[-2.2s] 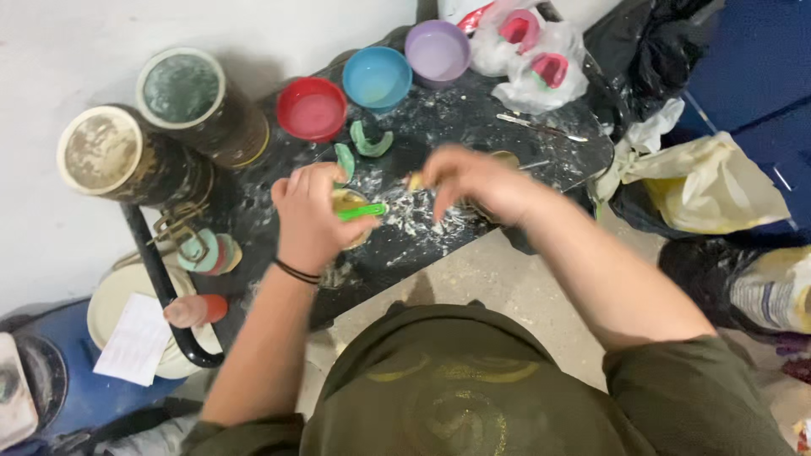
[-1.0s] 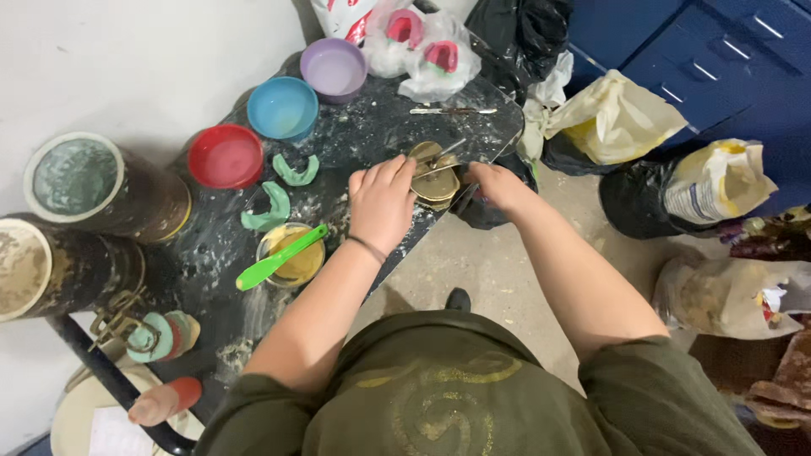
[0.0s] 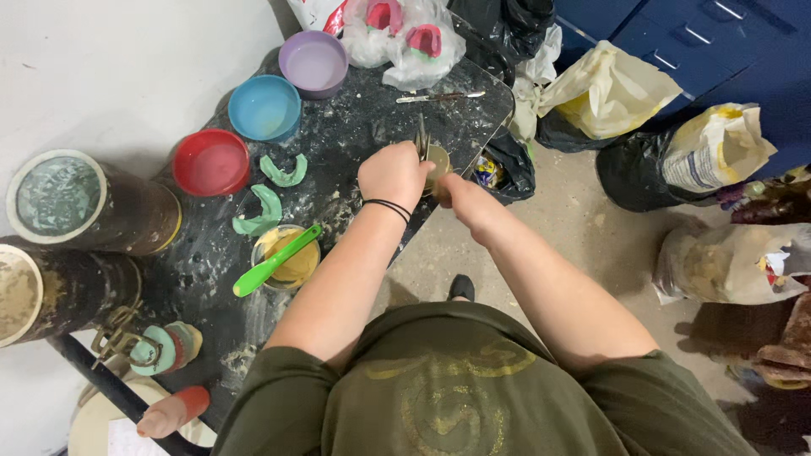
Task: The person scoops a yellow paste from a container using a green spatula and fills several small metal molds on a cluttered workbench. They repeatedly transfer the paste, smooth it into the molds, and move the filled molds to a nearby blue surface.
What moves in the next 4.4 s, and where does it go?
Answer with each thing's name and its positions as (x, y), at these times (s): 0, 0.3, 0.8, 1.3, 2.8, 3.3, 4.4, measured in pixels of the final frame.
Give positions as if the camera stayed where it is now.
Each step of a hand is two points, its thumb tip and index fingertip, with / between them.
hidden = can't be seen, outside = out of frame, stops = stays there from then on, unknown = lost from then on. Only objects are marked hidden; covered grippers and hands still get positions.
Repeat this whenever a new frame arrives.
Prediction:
closed brass flask in screw clamp: (432, 166) (426, 167) (411, 171) (411, 171) (418, 167) stops
green spatula: (278, 261) (278, 261) (296, 244) (296, 245) (280, 258) stops
left hand: (426, 158)/(409, 170) (408, 162)/(399, 171) (331, 290)/(272, 216) (325, 270)/(268, 213) (416, 218)/(399, 203) (426, 173)/(396, 167) (301, 284)/(290, 291)
right hand: (436, 183)/(433, 199) (444, 189)/(438, 203) (341, 277)/(303, 258) (351, 263)/(316, 249) (425, 154)/(429, 143) stops

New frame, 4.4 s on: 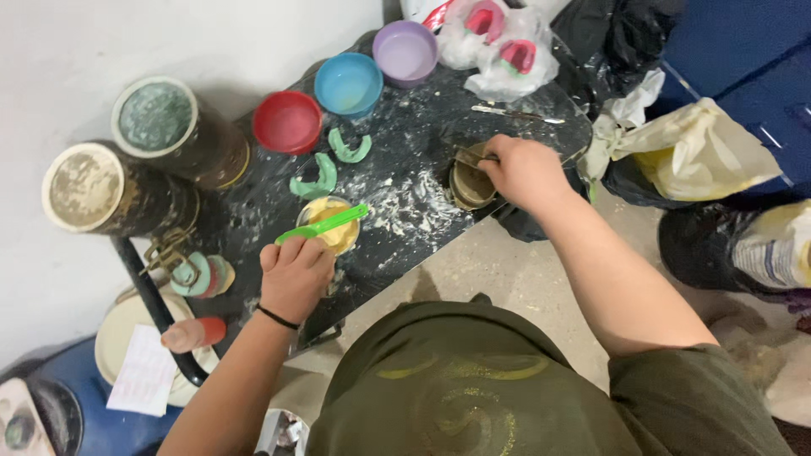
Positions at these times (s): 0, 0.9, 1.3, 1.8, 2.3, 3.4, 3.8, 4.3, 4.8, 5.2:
closed brass flask in screw clamp: (473, 179) (514, 154) (541, 117) (557, 121) stops
left hand: (332, 257)/(320, 261) (406, 264)/(401, 261) (408, 267)/(403, 262) (446, 270)/(445, 259) (638, 250)/(640, 236) outside outside outside outside outside
right hand: (485, 167)/(493, 157) (534, 137)/(550, 132) (564, 97)/(579, 96) (625, 141)/(664, 108) (798, 207)/outside outside outside outside outside outside

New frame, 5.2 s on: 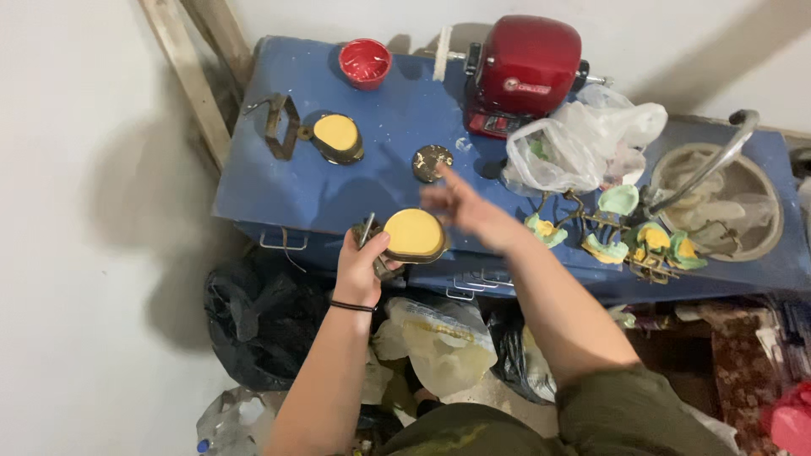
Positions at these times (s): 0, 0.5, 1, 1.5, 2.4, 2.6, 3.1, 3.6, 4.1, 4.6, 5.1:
brass flask filled with yellow plaster: (414, 236) (386, 275) outside outside outside outside outside outside outside outside outside
empty metal screw clamp: (371, 244) (340, 282) outside outside outside outside outside outside outside outside outside
flat brass flask lid: (432, 162) (417, 172) (364, 344) outside outside outside outside outside stops
left hand: (387, 233)/(373, 234) (358, 279)/(342, 263) outside/(257, 426) outside outside outside outside outside outside outside outside
right hand: (467, 221)/(442, 166) (417, 199)/(426, 148) (370, 335)/(367, 338) outside outside outside outside outside outside outside outside

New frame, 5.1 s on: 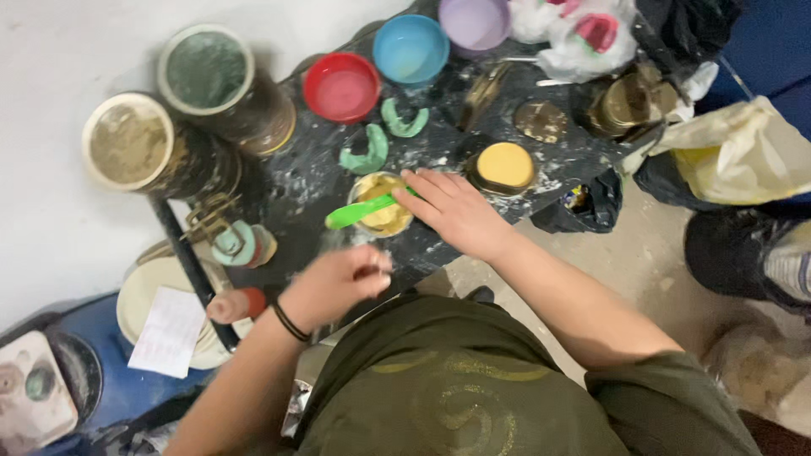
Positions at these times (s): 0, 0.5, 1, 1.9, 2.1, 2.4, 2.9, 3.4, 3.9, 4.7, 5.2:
clear cup of yellow paste: (381, 205) (377, 207) (419, 201) (464, 196) (468, 196) (457, 182) (421, 177) (419, 193) (422, 198) (433, 187) (451, 178)
green spatula: (369, 208) (422, 158) (474, 188) (490, 196) (499, 186) (480, 218) (539, 169) (530, 175) (523, 178) (538, 175) (468, 220)
left hand: (387, 283)/(386, 273) (354, 209)/(352, 204) (387, 182)/(404, 159) (448, 175)/(452, 153) (457, 174)/(458, 153) (430, 156)/(438, 138) (379, 160)/(407, 151) (378, 170)/(400, 162) (384, 175)/(404, 167) (392, 168)/(417, 156) (412, 168)/(432, 142)
right hand: (416, 208)/(396, 192) (423, 192)/(417, 186) (497, 223)/(488, 194) (517, 200)/(509, 199) (536, 186)/(526, 187) (491, 227)/(498, 225) (552, 178)/(555, 180) (546, 188)/(545, 172) (539, 191)/(536, 175) (553, 193)/(553, 177) (481, 225)/(477, 217)

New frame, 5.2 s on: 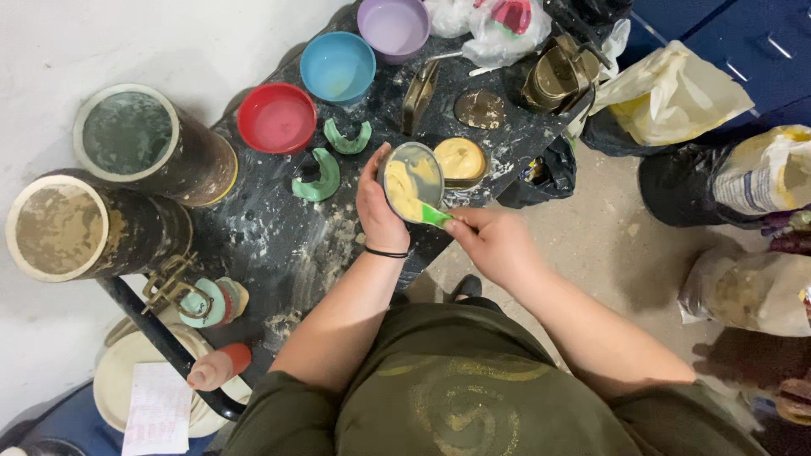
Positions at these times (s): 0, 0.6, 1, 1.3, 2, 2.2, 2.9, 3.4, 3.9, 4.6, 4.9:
flat brass flask lid: (480, 109) (480, 109) (480, 109) (480, 109) (480, 109) (480, 109) (480, 109) (480, 109) (480, 109) (468, 112) (536, 125)
clear cup of yellow paste: (412, 182) (392, 200) (396, 201) (400, 203) (409, 207) (407, 205) (366, 231) (329, 240) (320, 234) stops
green spatula: (438, 218) (490, 165) (491, 162) (501, 160) (523, 174) (532, 164) (407, 242) (349, 210) (322, 239) stops
left hand: (371, 181)/(385, 150) (342, 194)/(366, 172) (341, 191)/(364, 171) (345, 192)/(368, 172) (352, 193)/(374, 173) (353, 194)/(374, 175) (329, 211)/(344, 199) (298, 248)/(299, 235) (301, 284)/(323, 283) (386, 240)/(407, 244) (476, 219)/(469, 205)
right hand: (452, 221)/(446, 214) (506, 176)/(499, 171) (505, 173)/(494, 167) (512, 172)/(501, 164) (530, 185)/(522, 176) (542, 180)/(536, 165) (431, 231)/(439, 247) (372, 219)/(367, 218) (365, 183)/(349, 184) (473, 139)/(465, 91) (533, 138)/(536, 86)

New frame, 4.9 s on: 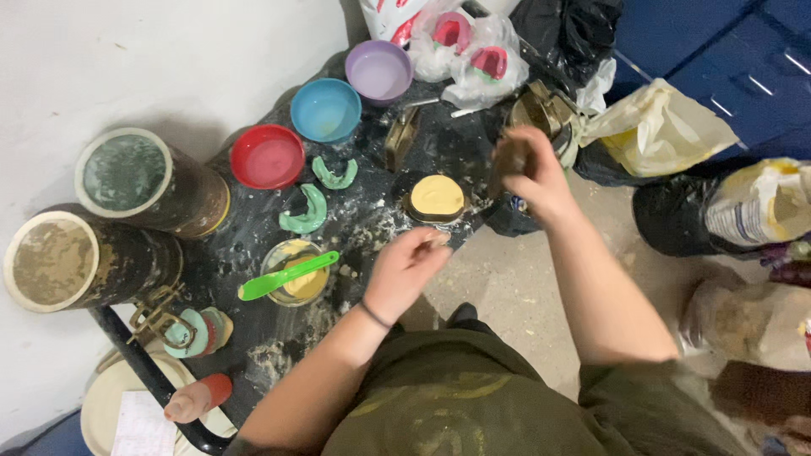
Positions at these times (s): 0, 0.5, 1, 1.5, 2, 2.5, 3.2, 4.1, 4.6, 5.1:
flat brass flask lid: (508, 165) (489, 259) (449, 197) (450, 197) (439, 194) (447, 198) stops
clear cup of yellow paste: (295, 272) (295, 272) (295, 272) (295, 272) (295, 272) (295, 272) (295, 272) (295, 272) (301, 285) (314, 275)
green spatula: (289, 275) (289, 275) (289, 275) (289, 275) (289, 275) (289, 275) (289, 275) (289, 275) (281, 296) (303, 285)
left hand: (448, 255)/(443, 241) (486, 285)/(494, 231) (437, 216)/(447, 176) (440, 215)/(451, 177) (425, 187)/(403, 182) (431, 199)/(405, 188) (419, 193)/(395, 191) (322, 310)/(291, 233) (329, 296)/(280, 232) (338, 280)/(296, 223)
right hand: (504, 177)/(507, 130) (482, 286)/(504, 240) (483, 268)/(512, 222) (491, 257)/(510, 217) (457, 181)/(465, 186) (456, 195)/(466, 193) (449, 191)/(452, 181) (352, 294)/(312, 276) (366, 282)/(334, 283) (376, 294)/(343, 277)

